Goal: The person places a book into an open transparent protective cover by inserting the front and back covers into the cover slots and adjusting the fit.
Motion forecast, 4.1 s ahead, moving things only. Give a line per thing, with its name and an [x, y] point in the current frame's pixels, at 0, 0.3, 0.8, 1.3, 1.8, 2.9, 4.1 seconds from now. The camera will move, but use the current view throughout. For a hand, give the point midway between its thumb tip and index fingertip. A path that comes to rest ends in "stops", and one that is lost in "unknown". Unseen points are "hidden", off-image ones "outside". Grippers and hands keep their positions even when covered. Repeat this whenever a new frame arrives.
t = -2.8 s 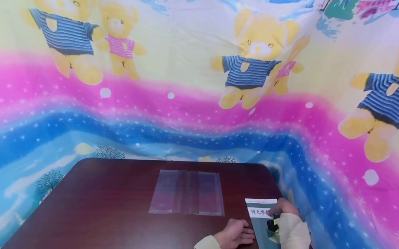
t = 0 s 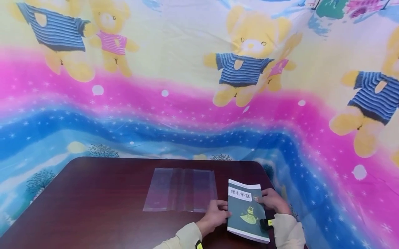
green paperback book: [247, 210] [236, 207] [225, 200] [213, 193] [205, 186] [199, 188] [199, 189]
left hand: [233, 210] [223, 207] [211, 200] [200, 193] [192, 189] [187, 190] [188, 192]
right hand: [258, 200] [249, 196] [239, 188] [229, 181] [222, 174] [211, 180] [211, 182]

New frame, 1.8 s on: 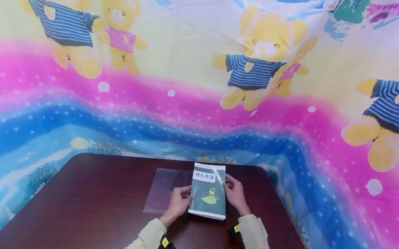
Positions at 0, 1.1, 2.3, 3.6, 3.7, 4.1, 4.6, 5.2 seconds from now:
green paperback book: [208, 190] [201, 192] stops
left hand: [195, 192] [190, 193] [190, 195] [190, 200] [190, 200] [187, 189] [171, 188] [169, 191]
right hand: [226, 179] [215, 183] [214, 186] [214, 187] [213, 187] [213, 186] [213, 178] [204, 175]

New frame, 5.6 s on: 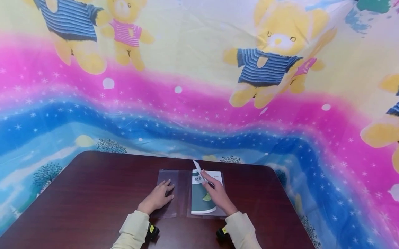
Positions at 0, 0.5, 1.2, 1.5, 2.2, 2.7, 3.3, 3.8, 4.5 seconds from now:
green paperback book: [206, 192] [205, 191] [204, 191] [204, 191] [201, 191] [201, 191] [200, 191] stops
right hand: [204, 177] [196, 181] [195, 183] [194, 182] [187, 186] [186, 190] [184, 191] unknown

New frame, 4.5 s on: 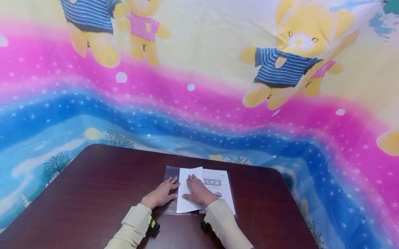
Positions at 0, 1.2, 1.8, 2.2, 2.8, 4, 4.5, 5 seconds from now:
green paperback book: [204, 191] [202, 191] [200, 190] [198, 191] stops
right hand: [187, 188] [190, 195] [186, 193] [184, 192] [196, 191] [191, 191] stops

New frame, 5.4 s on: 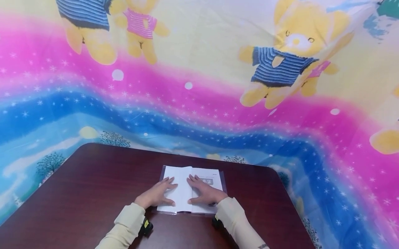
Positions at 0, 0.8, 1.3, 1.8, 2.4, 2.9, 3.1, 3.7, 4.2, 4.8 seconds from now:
green paperback book: [191, 190] [190, 189] [190, 189] [191, 190] [190, 191] [189, 191] [189, 190] [186, 189] [184, 189] [181, 188]
left hand: [177, 195] [179, 193] [180, 195] [180, 195] [180, 196] [180, 196] [180, 196] [180, 196] [179, 196] [176, 183]

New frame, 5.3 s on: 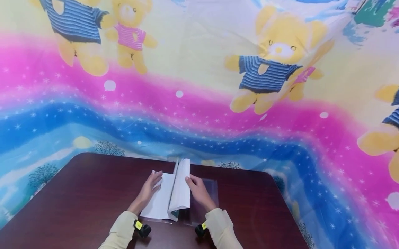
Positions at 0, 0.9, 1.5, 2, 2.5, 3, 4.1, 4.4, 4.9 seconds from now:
left hand: [159, 172] [157, 174] [159, 176] [158, 176] [156, 176] [154, 176] [150, 177] [157, 176] [181, 177]

